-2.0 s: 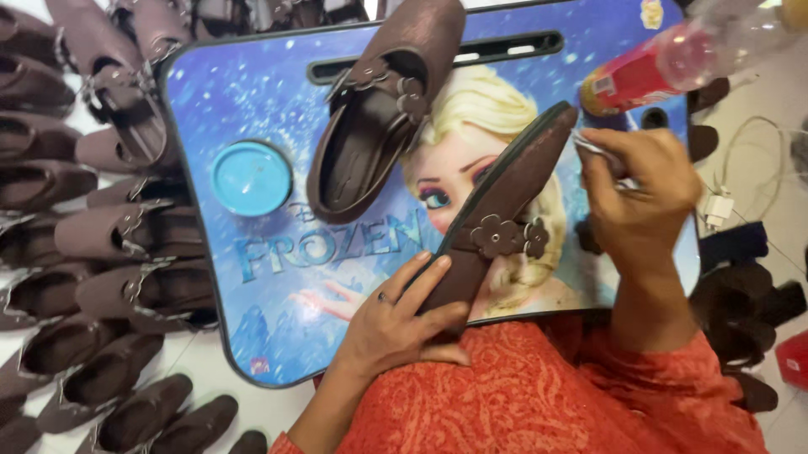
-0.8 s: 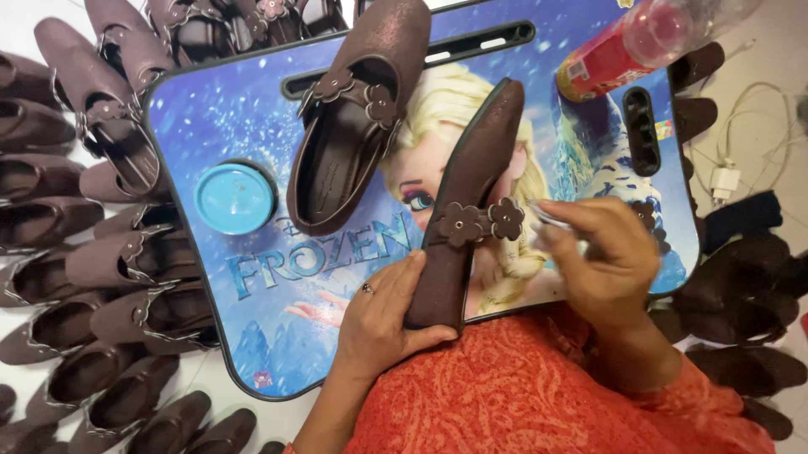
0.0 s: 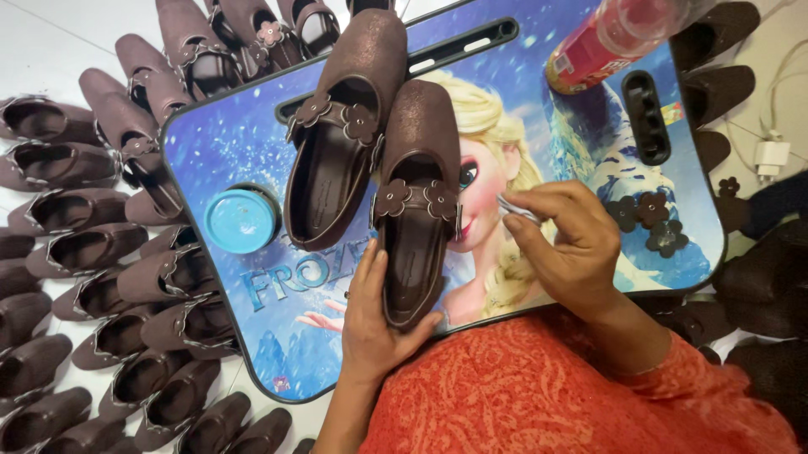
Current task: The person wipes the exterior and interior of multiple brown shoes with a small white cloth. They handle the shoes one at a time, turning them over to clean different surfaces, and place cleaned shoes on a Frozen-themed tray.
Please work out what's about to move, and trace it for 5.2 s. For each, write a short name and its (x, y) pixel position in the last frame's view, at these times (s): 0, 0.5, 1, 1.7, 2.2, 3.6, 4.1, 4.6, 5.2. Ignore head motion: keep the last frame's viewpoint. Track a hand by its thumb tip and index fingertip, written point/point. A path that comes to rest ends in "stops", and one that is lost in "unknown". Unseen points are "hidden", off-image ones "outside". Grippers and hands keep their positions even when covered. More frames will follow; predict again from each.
brown shoe with flower strap: (418, 202) (419, 195) (421, 192) (442, 211) (378, 255) (413, 289) (407, 282) (441, 276) (445, 117)
small white cloth: (515, 209) (429, 252) (409, 326) (439, 256) (439, 236) (515, 230) (535, 243) (537, 187) (679, 158)
left hand: (439, 315)/(377, 252) (440, 302)/(360, 248) (422, 290)/(351, 242) (358, 287)/(382, 245) (295, 313)/(329, 271) (365, 348)/(340, 289) (348, 344)/(343, 277) (363, 346)/(364, 274) (448, 210)/(408, 158)
right hand: (512, 217)/(516, 193) (447, 267)/(425, 250) (442, 329)/(409, 317) (445, 279)/(429, 258) (456, 265)/(434, 240) (545, 237)/(531, 221) (547, 266)/(536, 264) (544, 178)/(526, 170) (706, 141)/(702, 105)

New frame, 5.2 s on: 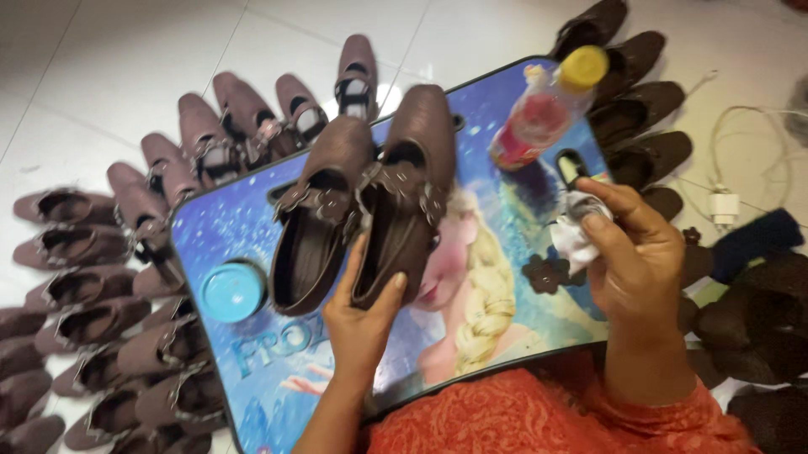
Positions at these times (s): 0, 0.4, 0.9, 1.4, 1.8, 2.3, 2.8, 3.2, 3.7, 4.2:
brown shoe with flower strap: (404, 195) (419, 151) (411, 151) stops
brown shoe with flower strap: (318, 214) (318, 214) (318, 214) (318, 214) (318, 214) (318, 214) (308, 208) (308, 246) (322, 248) (321, 246)
small white cloth: (576, 230) (625, 178) (570, 62) (659, 104) (626, 179) (577, 117) (483, 226) (317, 296) (340, 313) (319, 337)
plastic bottle with red label and yellow cap: (543, 113) (543, 113) (527, 119) (574, 118) (578, 161) (557, 110) (546, 124) stops
left hand: (401, 278)/(365, 235) (441, 229)/(379, 181) (422, 247)/(362, 191) (419, 251)/(362, 193) (416, 254)/(364, 195) (295, 319)/(241, 308) (305, 306)/(266, 287) (310, 356)/(282, 346) (332, 355)/(303, 338) (325, 362)/(299, 349)
right hand: (591, 216)/(584, 188) (638, 154)/(633, 146) (567, 60)/(576, 36) (670, 70)/(684, 66) (659, 144)/(633, 136) (548, 105)/(572, 75) (468, 195)/(463, 177) (330, 303)/(318, 288) (341, 311)/(337, 304) (327, 336)/(316, 334)

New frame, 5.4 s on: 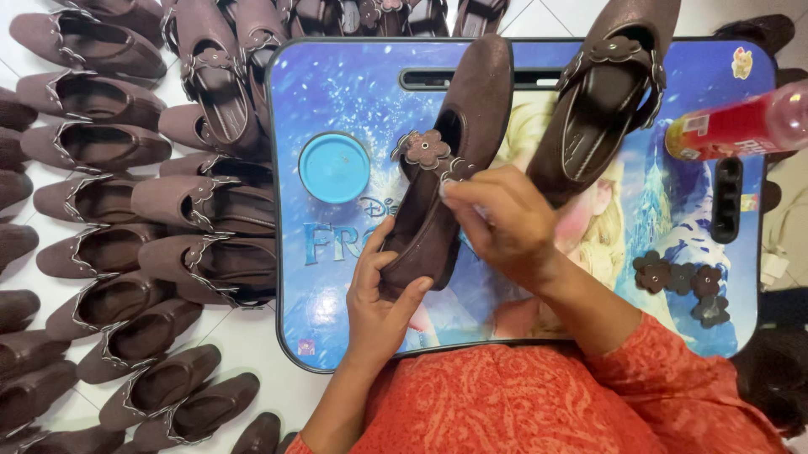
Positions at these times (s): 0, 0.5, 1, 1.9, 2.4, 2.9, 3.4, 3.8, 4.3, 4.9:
brown shoe with flower strap: (446, 166) (445, 186) (454, 176) (486, 214) (447, 240) (433, 252) (446, 256) (489, 291) (501, 296) (475, 277)
small white cloth: (449, 189) (472, 221) (394, 282) (445, 281) (485, 275) (499, 229) (512, 185) (604, 236) (604, 219) (603, 200)
left hand: (429, 280)/(402, 259) (437, 294)/(365, 244) (429, 297)/(381, 232) (413, 294)/(406, 277) (389, 342)/(383, 286) (404, 383)/(379, 319) (409, 214)/(381, 174) (512, 271)/(485, 200) (505, 275)/(500, 212) (471, 232)/(461, 176)
right hand: (449, 193)/(456, 183) (469, 223)/(471, 203) (409, 293)/(397, 284) (467, 291)/(447, 280) (495, 288)/(481, 280) (514, 157)/(504, 132) (506, 164)/(501, 148) (611, 218)/(621, 208) (614, 213)/(614, 202) (608, 215)/(615, 193)

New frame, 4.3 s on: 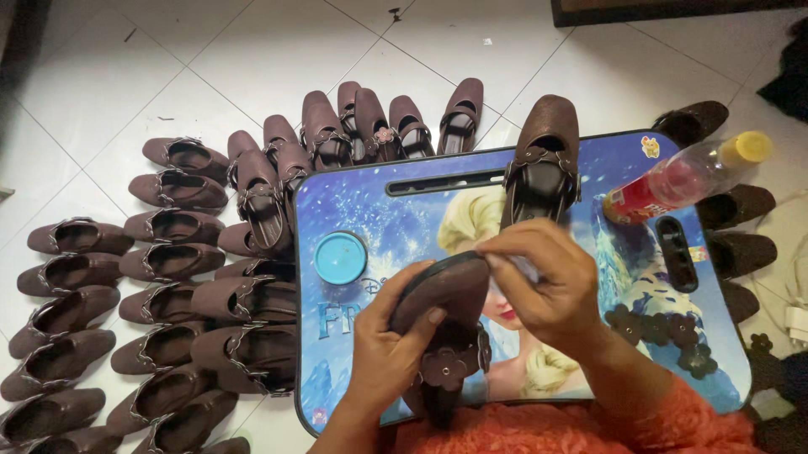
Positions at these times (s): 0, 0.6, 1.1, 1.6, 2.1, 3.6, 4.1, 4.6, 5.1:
brown shoe with flower strap: (444, 330) (431, 321) (454, 330) (453, 322) (447, 325) (450, 320) (450, 319) (447, 257) (439, 255)
small white cloth: (496, 260) (495, 246) (443, 235) (474, 293) (453, 309) (485, 355) (497, 398) (535, 343) (528, 332)
left hand: (442, 311)/(432, 265) (416, 282)/(412, 244) (412, 235)/(460, 230) (416, 240)/(460, 240) (419, 233)/(463, 235) (415, 245)/(455, 253) (414, 244)/(451, 248) (398, 214)/(414, 205) (481, 343)/(470, 323)
right hand: (493, 252)/(487, 244) (503, 257)/(499, 241) (462, 244)/(455, 229) (489, 307)/(476, 293) (467, 313)/(456, 301) (502, 374)/(489, 356) (516, 417)/(504, 403) (529, 348)/(524, 331) (525, 334)/(518, 319)

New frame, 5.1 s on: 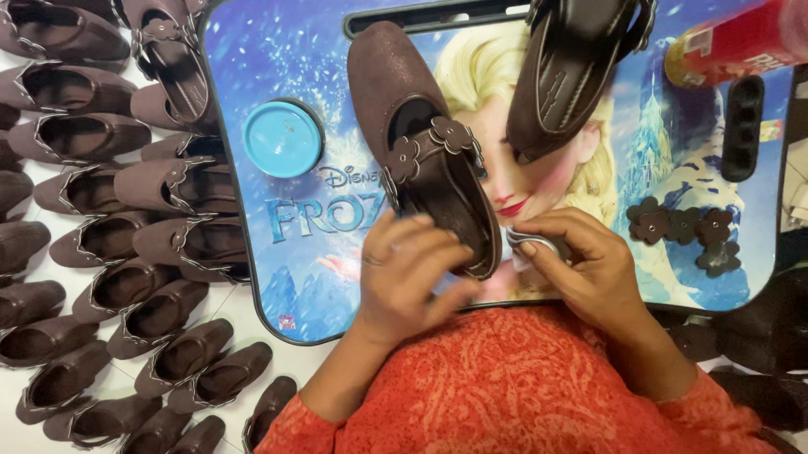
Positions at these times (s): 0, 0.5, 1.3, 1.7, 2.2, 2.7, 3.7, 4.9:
brown shoe with flower strap: (577, 57) (577, 57) (577, 57) (577, 57) (577, 57) (577, 57) (577, 57) (591, 3)
brown shoe with flower strap: (424, 149) (450, 152) (428, 155) (420, 158) (414, 151) (416, 148) (396, 137) outside
small white cloth: (533, 246) (584, 241) (524, 254) (392, 217) hidden hidden (482, 149) (573, 180)
left hand: (477, 270)/(463, 244) (497, 210)/(488, 212) (461, 317)/(433, 278) (444, 304)/(363, 235) (426, 287)/(354, 214) (420, 288)/(351, 216) (420, 273)/(384, 249) (549, 146)/(572, 82)
right hand: (528, 248)/(522, 229) (588, 240)/(603, 238) (534, 263)/(532, 246) (422, 226)/(401, 214) (406, 252)/(420, 250) (427, 220)/(424, 211) (515, 156)/(495, 141) (581, 194)/(589, 173)

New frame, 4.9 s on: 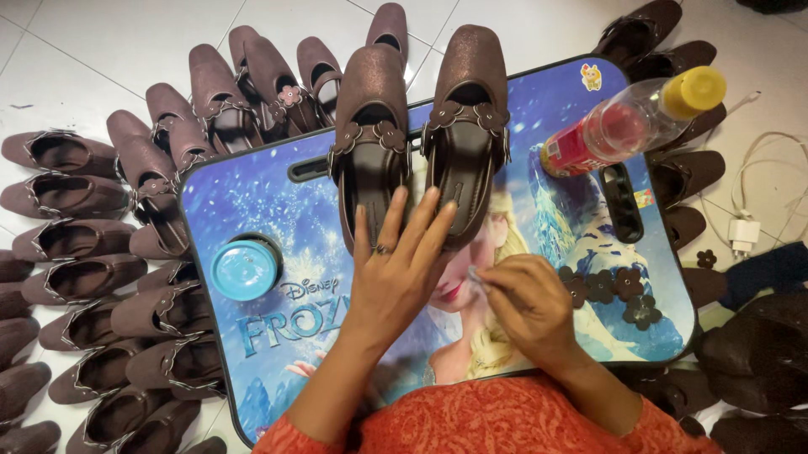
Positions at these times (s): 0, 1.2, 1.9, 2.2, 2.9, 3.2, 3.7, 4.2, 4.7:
brown shoe with flower strap: (466, 136) (461, 141) (460, 240) (465, 230) (466, 230) (466, 230) (466, 232) (462, 238) (460, 240)
brown shoe with flower strap: (371, 149) (361, 177) stops
small white cloth: (476, 276) (490, 208) (466, 290) (420, 261) (416, 274) (399, 267) (404, 349) (508, 298) (496, 296)
left hand: (448, 253)/(446, 208) (456, 253)/(449, 230) (445, 369)/(415, 320) (432, 345)/(394, 278) (441, 351)/(393, 276) (446, 355)/(392, 278) (443, 362)/(395, 282) (436, 357)/(396, 281) (436, 354)/(399, 282)
right hand: (487, 286)/(484, 270) (489, 224)/(487, 208) (481, 302)/(464, 276) (436, 271)/(426, 257) (444, 300)/(420, 275) (427, 291)/(401, 262) (432, 368)/(404, 338) (520, 281)/(501, 271) (492, 301)/(486, 277)

